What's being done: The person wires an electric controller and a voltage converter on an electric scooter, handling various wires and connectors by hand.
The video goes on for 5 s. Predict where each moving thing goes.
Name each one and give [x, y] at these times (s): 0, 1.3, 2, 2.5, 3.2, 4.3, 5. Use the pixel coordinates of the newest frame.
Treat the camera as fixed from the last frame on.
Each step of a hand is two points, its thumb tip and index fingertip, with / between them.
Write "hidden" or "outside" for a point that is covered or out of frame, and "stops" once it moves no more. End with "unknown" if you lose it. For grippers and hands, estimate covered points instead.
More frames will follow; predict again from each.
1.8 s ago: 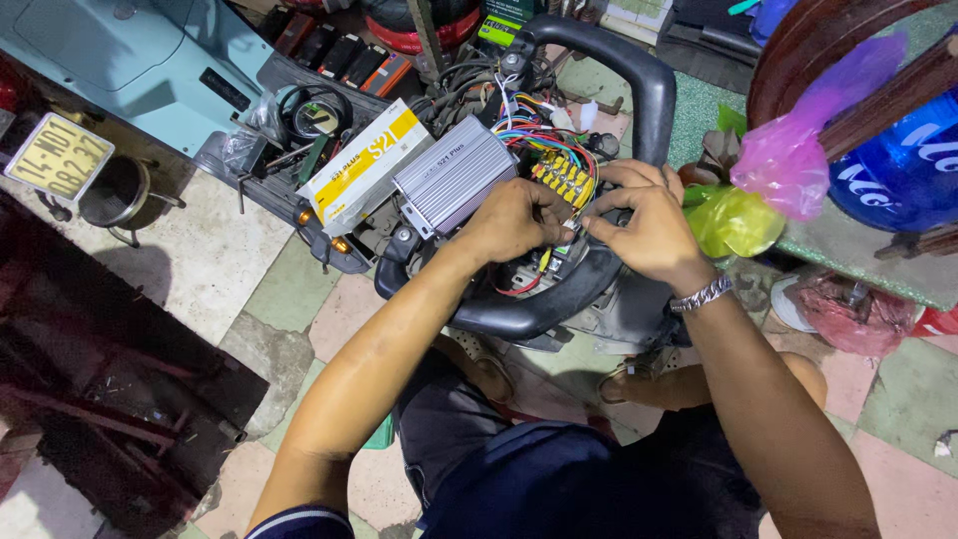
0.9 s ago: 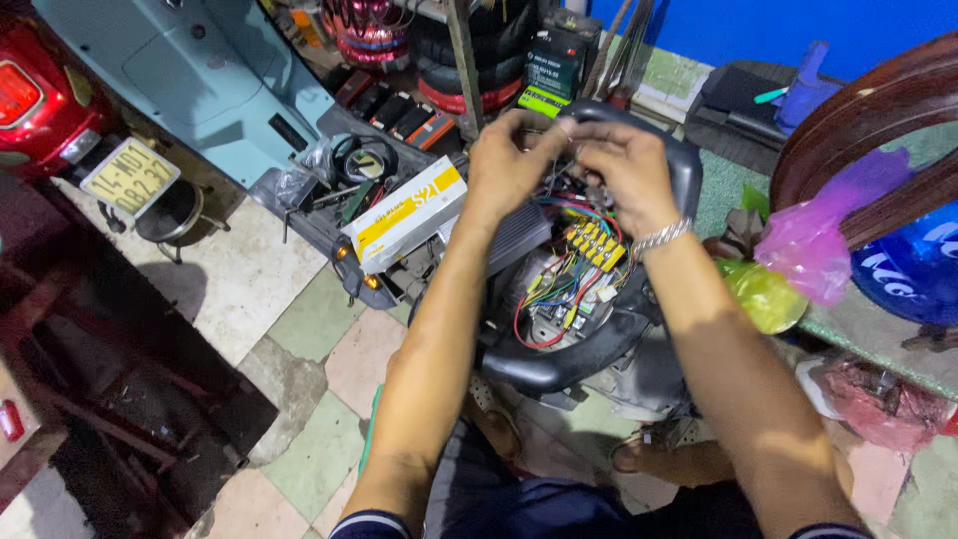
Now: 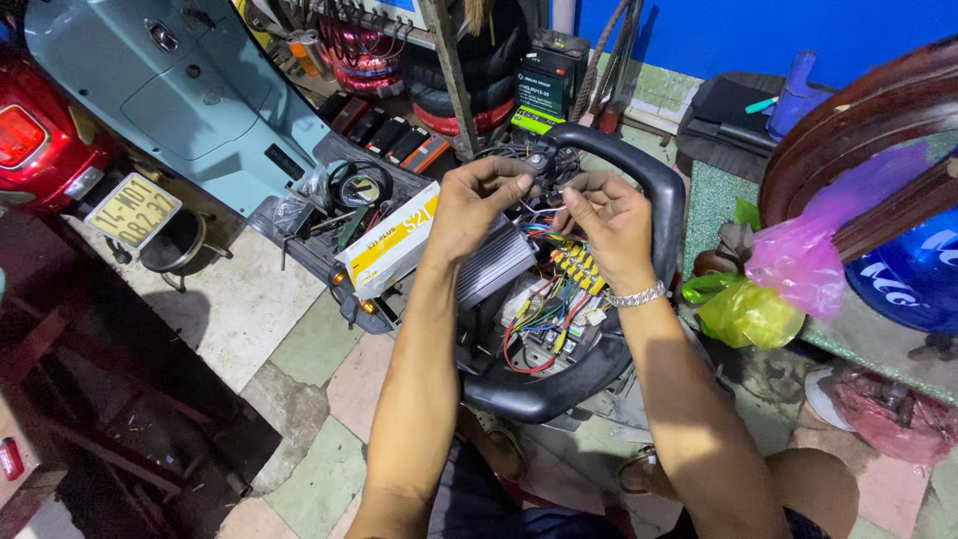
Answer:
thin white wires with small black plug: [545, 198] [553, 203] [544, 172] stops
left hand: [526, 181]/[530, 171] [539, 201]/[537, 185] [537, 170]/[536, 160] stops
right hand: [568, 196]/[567, 190] [576, 191]/[571, 181] [565, 171]/[561, 167] stops

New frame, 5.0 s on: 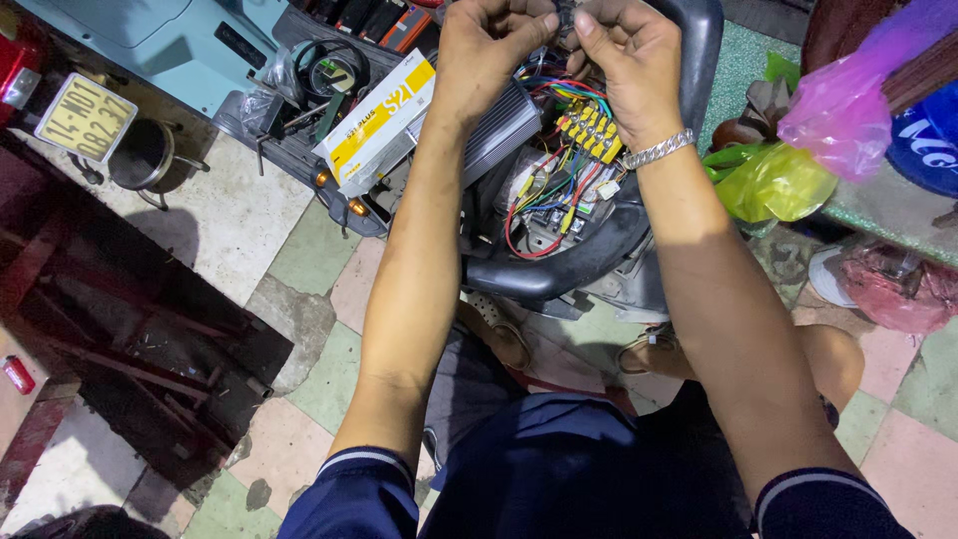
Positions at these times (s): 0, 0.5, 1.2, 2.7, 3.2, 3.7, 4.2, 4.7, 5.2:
thin white wires with small black plug: [563, 24] [555, 25] [558, 43] [558, 45] [557, 46] [552, 50] [549, 44] [542, 83] [538, 115]
left hand: [551, 23]/[546, 15] [551, 23]/outside [528, 7]/outside unknown
right hand: [580, 22]/[579, 21] [584, 18]/[582, 22] [598, 12]/[593, 21] [592, 25]/[588, 30] [590, 27]/[588, 31] [584, 27]/[581, 31] [570, 29]/[571, 35] [563, 87]/[570, 79] [555, 135]/[559, 124]

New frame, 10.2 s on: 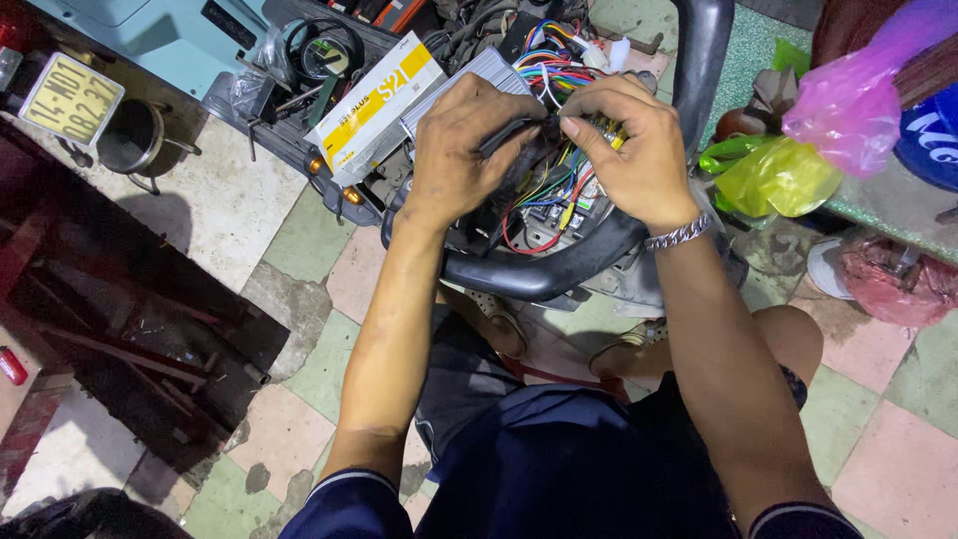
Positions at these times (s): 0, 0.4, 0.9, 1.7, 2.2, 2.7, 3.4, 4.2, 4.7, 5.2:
thin white wires with small black plug: [549, 108] [550, 95] [548, 66] [554, 21] stops
black throttle grip with cable and wires: hidden hidden hidden hidden hidden hidden [417, 364] [741, 359] [715, 323] [683, 311]
left hand: [535, 134]/[535, 110] [536, 126]/[534, 103] [506, 97]/[495, 75] [420, 316]/[415, 304] [403, 329]/[402, 318] [354, 194]/[340, 206] [451, 398]/[424, 357] [318, 342]/[321, 362] [655, 358]/[654, 318] [642, 303]/[659, 298]
right hand: [566, 124]/[571, 113] [566, 122]/[571, 112] [591, 95]/[596, 90] [514, 294]/[531, 257] [396, 356]/[390, 343] [413, 361]/[410, 355] [414, 352]/[406, 336] [717, 366]/[718, 332] [714, 327]/[718, 263] [651, 298]/[629, 281]

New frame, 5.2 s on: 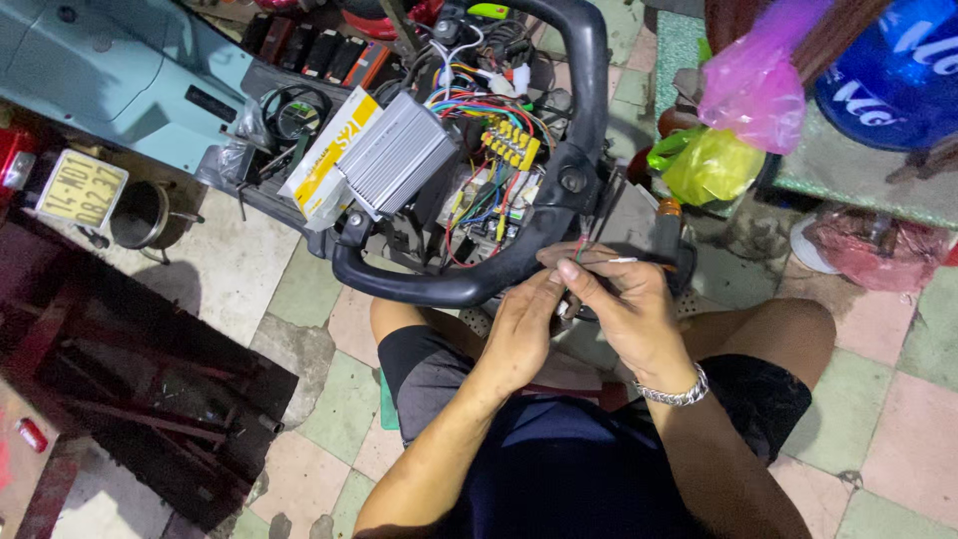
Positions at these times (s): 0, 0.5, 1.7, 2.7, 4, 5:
black throttle grip with cable and wires: [599, 277] [567, 274] [532, 249] [546, 248] [520, 251] [524, 255]
white plastic wire connector: [498, 82] [498, 82] [498, 82] hidden [466, 117] [477, 127]
left hand: [559, 274]/[583, 272] [551, 277]/[542, 258] [528, 234]/[495, 193] [543, 80]/[529, 54] [449, 93]/[464, 100] [463, 105]/[469, 110]
right hand: [566, 269]/[549, 258] [553, 248]/[546, 246] [522, 221]/[520, 217] [546, 190]/[541, 191] [483, 136]/[487, 133] [490, 139]/[492, 132]

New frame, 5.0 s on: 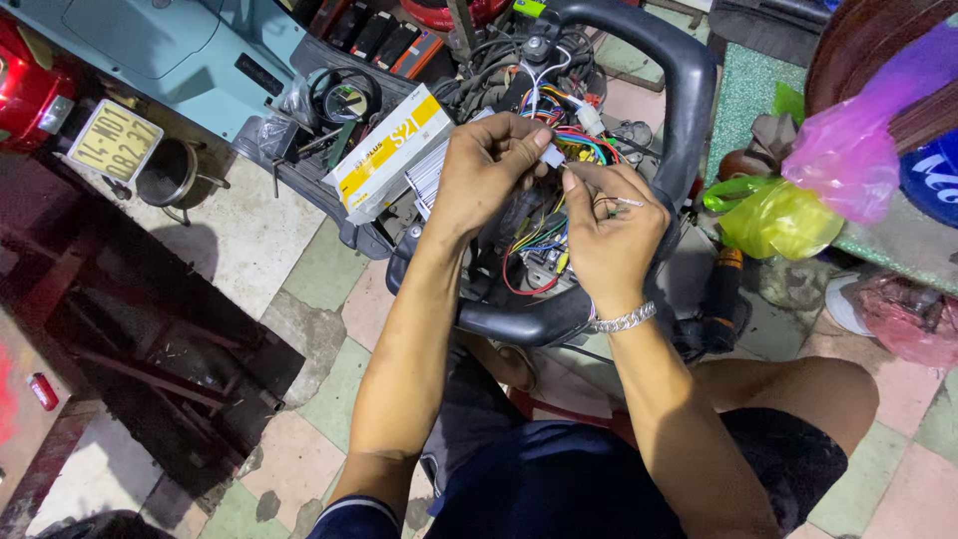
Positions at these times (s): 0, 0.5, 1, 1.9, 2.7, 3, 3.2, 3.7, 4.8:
black throttle grip with cable and wires: [590, 299] [592, 287] [599, 276] [599, 277] [596, 279] [594, 292] [594, 303] [593, 309] [588, 315]
right hand: [572, 175]/[574, 168] [582, 183]/[582, 170] [613, 184]/[601, 173] [580, 180]/[579, 170] [583, 182]/[583, 168] [571, 190]/[576, 186] [563, 183]/[575, 188] [565, 178]/[576, 183] [559, 179]/[564, 175]

